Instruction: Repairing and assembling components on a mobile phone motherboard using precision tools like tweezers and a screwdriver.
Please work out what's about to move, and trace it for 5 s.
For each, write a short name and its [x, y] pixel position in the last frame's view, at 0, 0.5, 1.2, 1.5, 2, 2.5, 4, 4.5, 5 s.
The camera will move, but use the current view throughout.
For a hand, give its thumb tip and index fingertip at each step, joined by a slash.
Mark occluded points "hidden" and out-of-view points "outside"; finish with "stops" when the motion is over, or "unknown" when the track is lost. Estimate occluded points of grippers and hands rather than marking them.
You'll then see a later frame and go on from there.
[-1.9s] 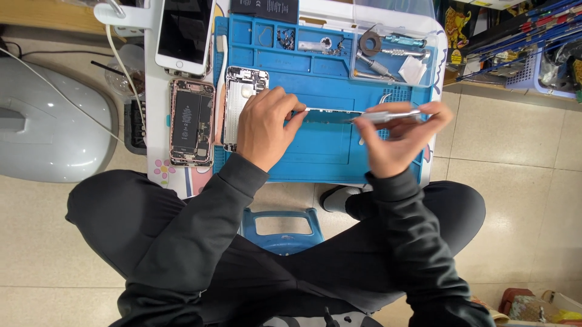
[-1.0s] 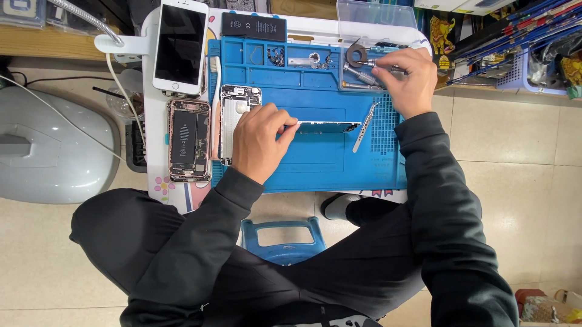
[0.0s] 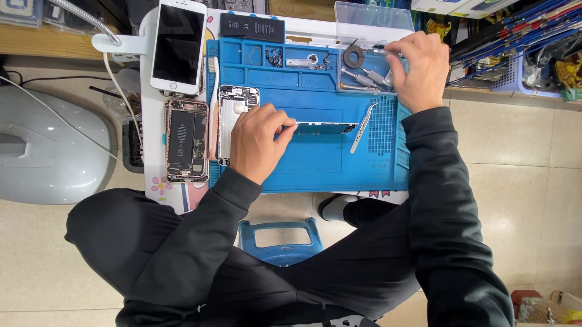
silver precision screwdriver: [378, 77] [388, 60] [382, 63] stops
curved metal tweezers: [361, 129] [361, 129] [361, 129] [361, 129] [361, 129] [361, 133] [369, 143] [319, 156] [318, 156]
right hand: [390, 54]/[389, 50] [383, 59]/[388, 49] [381, 64]/[384, 57] [382, 65]/[384, 54] [372, 135]/[364, 129] [368, 136]/[363, 129] [362, 145]/[360, 139] [307, 157]/[302, 152] [310, 158]/[306, 156]

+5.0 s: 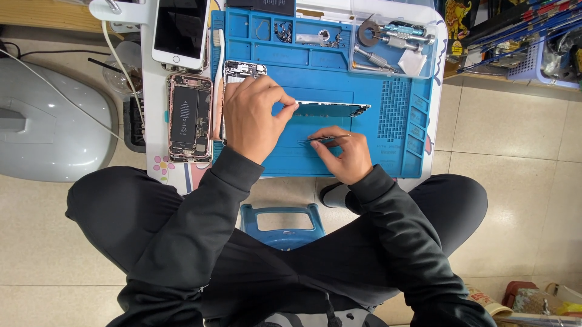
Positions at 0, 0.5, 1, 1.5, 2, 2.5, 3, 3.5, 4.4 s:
curved metal tweezers: [327, 138] [325, 139] [326, 138] [327, 138] [327, 139] [356, 137] [453, 121] [451, 118] [456, 117]
right hand: [317, 141]/[313, 138] [314, 140]/[310, 137] [315, 140]/[311, 138] [315, 140]/[311, 136] [315, 140]/[311, 137] [336, 138]/[334, 135] [433, 121]/[435, 118] [430, 118]/[432, 113] [436, 116]/[438, 111]

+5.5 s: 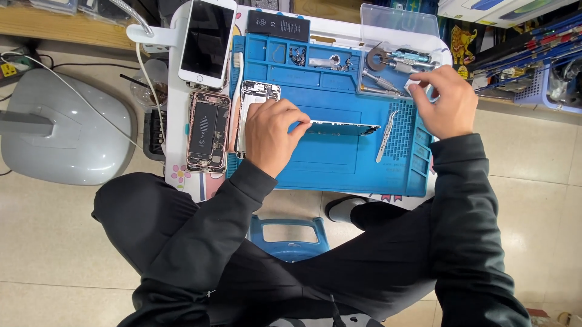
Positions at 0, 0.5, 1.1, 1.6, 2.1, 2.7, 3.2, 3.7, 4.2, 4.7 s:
silver precision screwdriver: [405, 67] [406, 69] [407, 73] [392, 85] [378, 94] [375, 95] [347, 99] [342, 101] [340, 103] [327, 116]
right hand: [416, 84]/[412, 78] [403, 72]/[408, 66] [404, 78]/[411, 69] [381, 86]/[384, 81] [368, 101]/[368, 88] [358, 103]/[393, 65] [333, 114]/[364, 74] [332, 111]/[356, 77] [329, 115]/[351, 81] [320, 120]/[327, 103]

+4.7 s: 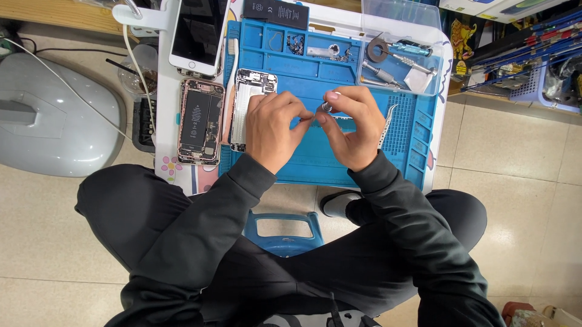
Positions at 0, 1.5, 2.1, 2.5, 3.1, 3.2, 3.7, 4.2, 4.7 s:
silver precision screwdriver: [326, 107] [327, 108] [325, 107] [324, 109] [326, 108] [326, 109] [334, 105] [334, 104] [369, 100]
right hand: [319, 111]/[327, 94] [323, 106]/[325, 101] [322, 108]/[323, 95] [319, 111]/[323, 99] [333, 107]/[325, 98] [324, 108]/[324, 97] [324, 114]/[341, 86] [327, 113]/[346, 82] [333, 107]/[382, 88]

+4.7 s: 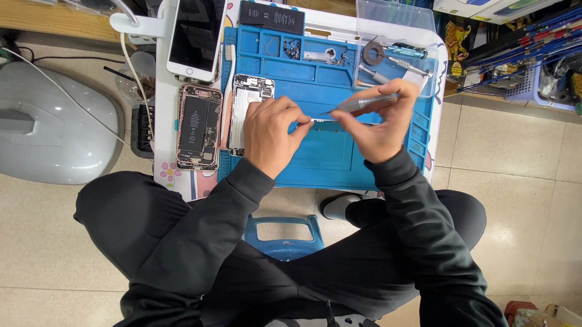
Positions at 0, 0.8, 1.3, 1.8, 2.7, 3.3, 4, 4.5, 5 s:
silver precision screwdriver: [366, 104] [402, 72] stops
curved metal tweezers: [387, 127] [387, 127] [387, 127] [399, 130] [376, 131] [421, 118] [352, 131] stops
right hand: [330, 110]/[378, 91] [393, 70]/[397, 64] [400, 104]/[398, 101] [402, 114]/[396, 105] [343, 126]/[349, 121] [389, 110]/[380, 101] [331, 126]/[330, 125] stops

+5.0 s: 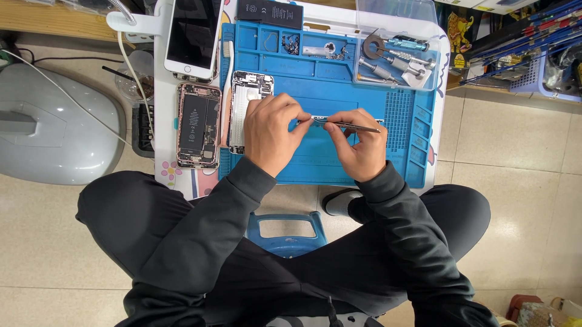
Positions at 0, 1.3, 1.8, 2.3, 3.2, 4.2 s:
curved metal tweezers: [349, 125] [351, 126] [350, 125] [350, 126] [350, 126] [403, 119]
right hand: [329, 122]/[328, 120] [330, 123]/[329, 121] [330, 121]/[328, 120] [331, 122]/[328, 120] [331, 122]/[327, 120] [372, 111]/[371, 111]

